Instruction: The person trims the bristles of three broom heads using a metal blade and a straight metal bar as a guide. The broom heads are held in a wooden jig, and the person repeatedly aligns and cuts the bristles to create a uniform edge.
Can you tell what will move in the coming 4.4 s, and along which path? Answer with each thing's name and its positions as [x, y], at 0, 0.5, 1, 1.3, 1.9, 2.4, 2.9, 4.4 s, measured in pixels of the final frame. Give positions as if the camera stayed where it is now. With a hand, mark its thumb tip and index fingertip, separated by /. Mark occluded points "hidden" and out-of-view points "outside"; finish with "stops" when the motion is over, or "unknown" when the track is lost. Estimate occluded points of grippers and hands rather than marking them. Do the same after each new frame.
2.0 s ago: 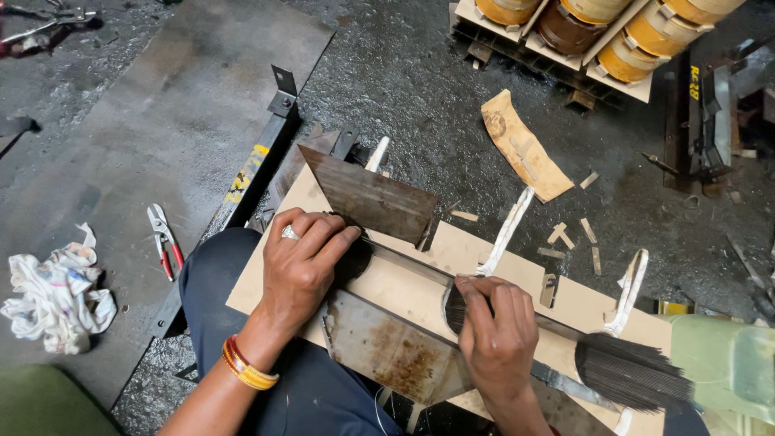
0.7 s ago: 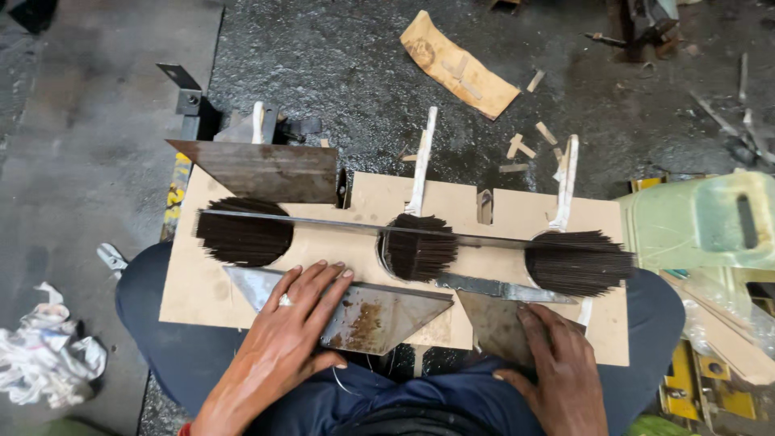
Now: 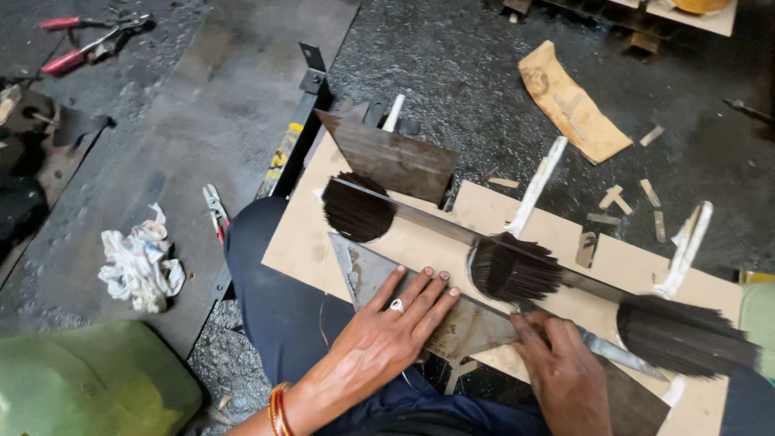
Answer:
metal knife blade with taped handle: [596, 345] [596, 345] [596, 345] [596, 345] [591, 337] [596, 356] outside outside
thin trapezoidal steel sheet: [434, 317] [434, 317] [429, 310] [417, 299] [406, 317] [477, 306] [619, 301] [644, 310]
left hand: [408, 334]/[450, 281] [414, 358]/[446, 280] [420, 361]/[443, 279] [429, 333]/[450, 313] [386, 317]/[401, 290] [477, 302]/[504, 279] [617, 304]/[673, 270] [652, 309]/[689, 282]
right hand: [513, 345]/[515, 311] [520, 350]/[520, 320] [533, 353]/[540, 321] [533, 374]/[549, 334] [605, 355]/[613, 334] [613, 382]/[603, 349] outside outside

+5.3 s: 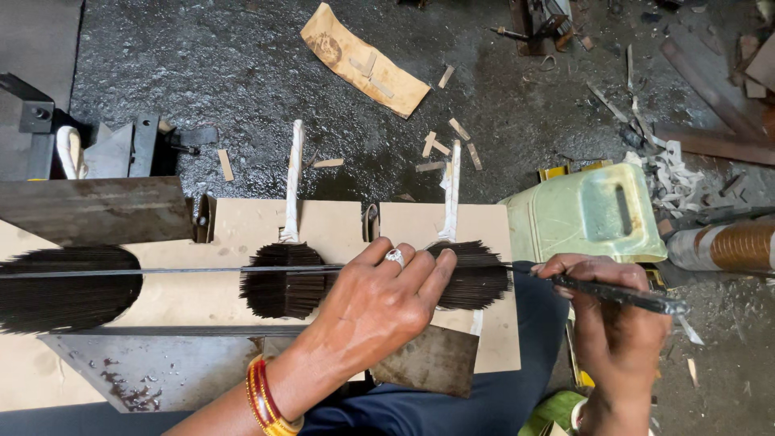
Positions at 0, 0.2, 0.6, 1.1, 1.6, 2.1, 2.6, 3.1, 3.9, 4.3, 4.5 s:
metal knife blade with taped handle: [599, 291] [676, 317] [549, 279] [547, 283] [548, 263] [557, 287] [535, 291] [493, 292] [401, 294] [347, 291] [323, 273]
thin trapezoidal steel sheet: [451, 269] [452, 268] [453, 268] [459, 273] [466, 258] [459, 264] [424, 259] [413, 261] stops
left hand: [418, 289]/[443, 251] [419, 290]/[444, 251] [422, 293]/[445, 252] [429, 300]/[453, 259] [431, 274]/[450, 235] [419, 286]/[448, 245] [305, 277]/[313, 265] [277, 275]/[272, 254] [164, 364]/[155, 336] [169, 362]/[161, 331] [169, 362]/[162, 331]
right hand: [574, 282]/[579, 275] [655, 300]/[676, 293] [568, 280]/[555, 254] [578, 296]/[556, 265] [585, 277]/[560, 251] [580, 289]/[562, 266] [559, 295]/[540, 271] [578, 292]/[564, 278] [383, 280]/[386, 268] [343, 283]/[344, 278] [334, 277]/[326, 265]

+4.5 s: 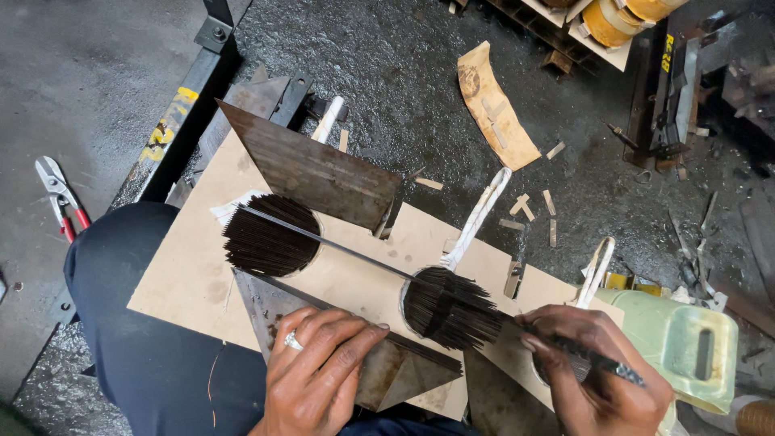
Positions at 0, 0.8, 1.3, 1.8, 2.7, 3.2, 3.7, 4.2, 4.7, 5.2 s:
metal knife blade with taped handle: [579, 350] [531, 407] [472, 344] [476, 346] [477, 346] [477, 347] [483, 346] [410, 429] [410, 362] [406, 360]
left hand: [359, 351]/[375, 324] [536, 412]/[568, 383] [492, 404]/[499, 392] [502, 402]/[508, 398] [508, 406]/[509, 401] [512, 406]/[510, 402] [515, 404]/[516, 399] [411, 401]/[418, 367] [396, 360]/[427, 326] [461, 313]/[492, 304]
right hand: [541, 341]/[542, 328] [519, 380]/[540, 367] [570, 356]/[576, 334] [586, 355]/[582, 340] [561, 348]/[562, 329] [557, 346]/[559, 331] [545, 346]/[547, 326] [543, 342]/[542, 324] [590, 366]/[612, 348] [636, 390]/[659, 383]

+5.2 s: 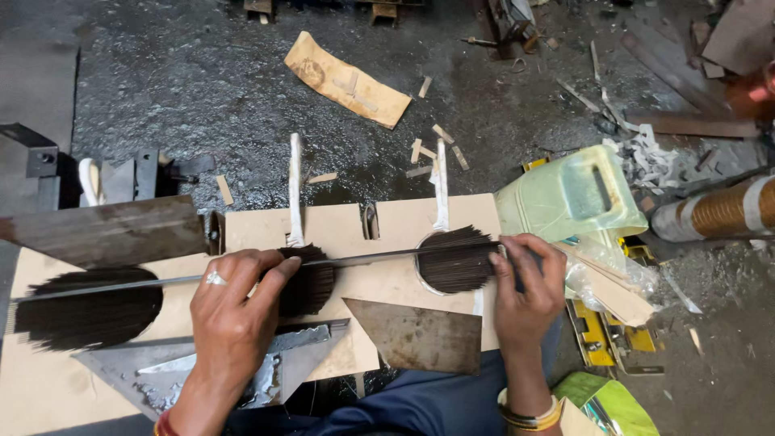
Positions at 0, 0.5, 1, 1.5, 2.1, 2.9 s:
thin trapezoidal steel sheet: [394, 254] [382, 257] [376, 260] [376, 260] [378, 257] [389, 253]
left hand: [277, 280]/[291, 258] [266, 283]/[282, 263] [242, 289]/[255, 258] [263, 290]/[266, 263] stops
right hand: [498, 256]/[505, 240] [475, 248]/[481, 250] [484, 250]/[485, 256] [466, 245]/[468, 248] [469, 246]/[471, 254] [470, 244]/[472, 254]

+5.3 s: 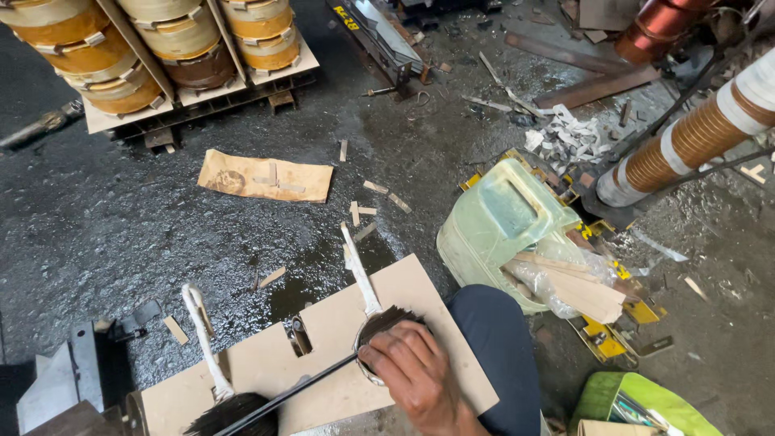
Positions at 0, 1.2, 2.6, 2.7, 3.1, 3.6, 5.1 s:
thin trapezoidal steel sheet: [339, 365] [339, 368] [327, 372] [328, 371] [330, 372] [336, 370] [326, 373]
left hand: [183, 424]/[191, 405] outside outside/[205, 429] outside/[205, 426] outside/[209, 433] [228, 435]/[223, 429] outside/[261, 427]
right hand: [371, 364]/[365, 346] [444, 305]/[435, 300] [469, 312]/[427, 299] [469, 309]/[429, 297] [464, 308]/[436, 301] [476, 310]/[442, 298] [361, 362]/[347, 354]

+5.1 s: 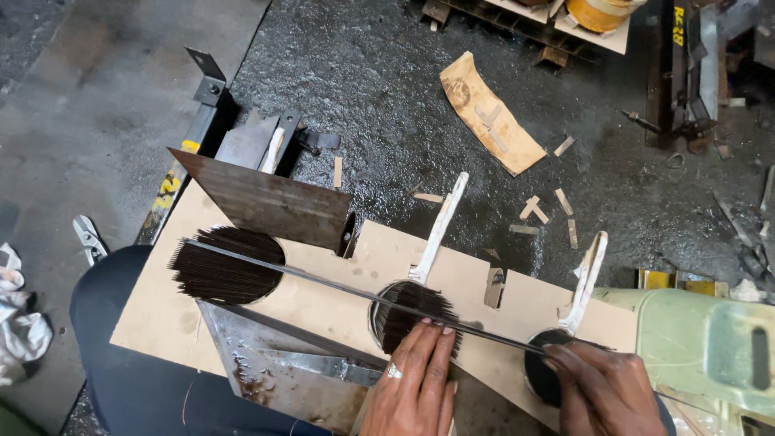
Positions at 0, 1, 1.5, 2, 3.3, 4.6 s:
metal knife blade with taped handle: [312, 365] [312, 365] [312, 365] [370, 383] [344, 329] [356, 418]
thin trapezoidal steel sheet: [527, 346] [528, 354] [533, 349] [530, 344] [542, 348] [551, 357]
left hand: [452, 384]/[446, 334] [448, 364]/[454, 341] [401, 385]/[406, 365] [351, 405]/[366, 366] [372, 325]/[384, 322] outside/[370, 435]
right hand: [559, 366]/[557, 350] [571, 374]/[571, 361] [563, 364]/[565, 354] [557, 361]/[557, 350] [557, 362]/[558, 347] [527, 349]/[525, 337]

